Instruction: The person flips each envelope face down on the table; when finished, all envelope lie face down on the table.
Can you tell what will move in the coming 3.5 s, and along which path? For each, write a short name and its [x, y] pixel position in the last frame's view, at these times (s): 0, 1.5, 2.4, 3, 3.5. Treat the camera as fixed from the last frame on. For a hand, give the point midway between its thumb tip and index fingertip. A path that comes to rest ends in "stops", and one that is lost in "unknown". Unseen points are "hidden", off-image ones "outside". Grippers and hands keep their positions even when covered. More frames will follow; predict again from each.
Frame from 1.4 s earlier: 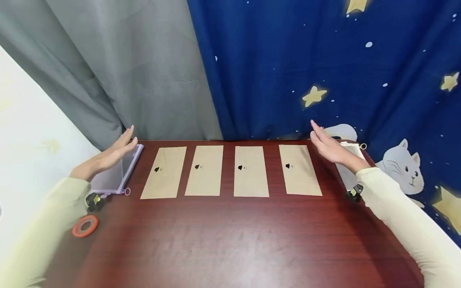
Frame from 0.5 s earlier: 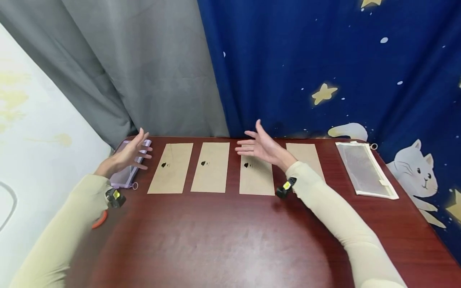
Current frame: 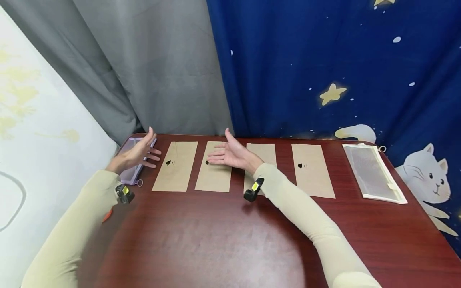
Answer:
brown paper envelope: [176, 166] [176, 160] [176, 156] [173, 150] [172, 146]
left hand: [149, 131] [158, 143] [159, 143] [158, 134] [162, 131]
right hand: [217, 137] [189, 156] [189, 157] [163, 149] [163, 151]

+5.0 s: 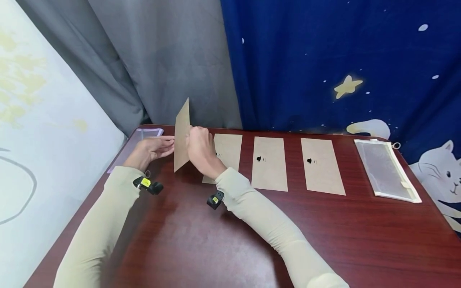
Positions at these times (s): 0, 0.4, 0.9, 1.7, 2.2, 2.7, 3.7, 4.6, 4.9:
brown paper envelope: [182, 135] [182, 137] [182, 144] [183, 155] stops
brown paper envelope: [223, 159] [223, 159] [223, 159] [223, 159] [223, 159] [223, 159] [223, 159] [225, 147] [225, 146]
left hand: [169, 140] [165, 136] [164, 140] [164, 149] [165, 149] [192, 144] [203, 147] [206, 138] [207, 136]
right hand: [183, 137] [188, 134] [190, 140] [196, 154] [194, 154] [214, 141] [236, 153] [236, 148] [233, 144]

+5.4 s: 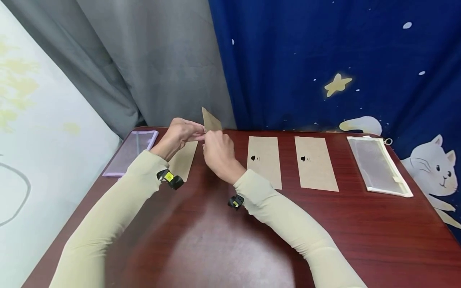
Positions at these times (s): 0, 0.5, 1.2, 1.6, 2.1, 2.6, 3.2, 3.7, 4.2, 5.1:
brown paper envelope: [214, 139] [215, 138] [215, 134] [216, 128] [216, 143] [216, 157] stops
left hand: [201, 130] [202, 140] [201, 138] [196, 134] [197, 143] [198, 155] [198, 158] [219, 151] [241, 151] [239, 148]
right hand: [201, 144] [208, 142] [219, 135] [223, 125] [227, 138] [234, 155] [230, 155] [249, 145] [281, 153] [273, 149]

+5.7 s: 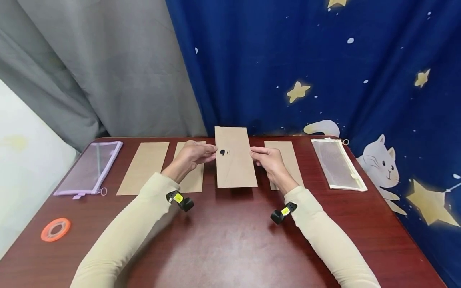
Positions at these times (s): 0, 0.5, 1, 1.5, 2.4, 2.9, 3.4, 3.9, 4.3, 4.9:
brown paper envelope: [235, 157] [234, 155] [228, 151] [220, 144] [229, 148] [233, 151] [234, 160] stops
left hand: [213, 149] [213, 147] [211, 145] [211, 145] [214, 160] [212, 157] [215, 162] [215, 165] [215, 166] [240, 160]
right hand: [245, 151] [242, 149] [216, 162] [217, 156] [234, 139] [245, 146] [245, 157] [243, 162] [243, 164] [280, 154]

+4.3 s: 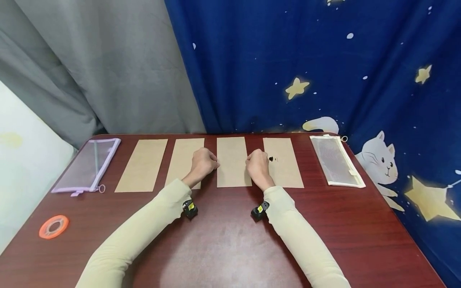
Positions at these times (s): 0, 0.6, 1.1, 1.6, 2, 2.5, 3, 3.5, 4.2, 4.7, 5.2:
brown paper envelope: [282, 162] [282, 162] [282, 162] [284, 162] [288, 157] [289, 153] [284, 150] [277, 144] [285, 141] [287, 141] [282, 152]
left hand: [213, 164] [238, 157] [258, 152] [261, 153] [262, 150] [267, 145] [268, 140] [266, 138] [271, 151] [266, 151] [263, 156]
right hand: [242, 161] [278, 151] [300, 156] [295, 159] [298, 154] [299, 151] [280, 149] [281, 149] [291, 138] [299, 137] [294, 152]

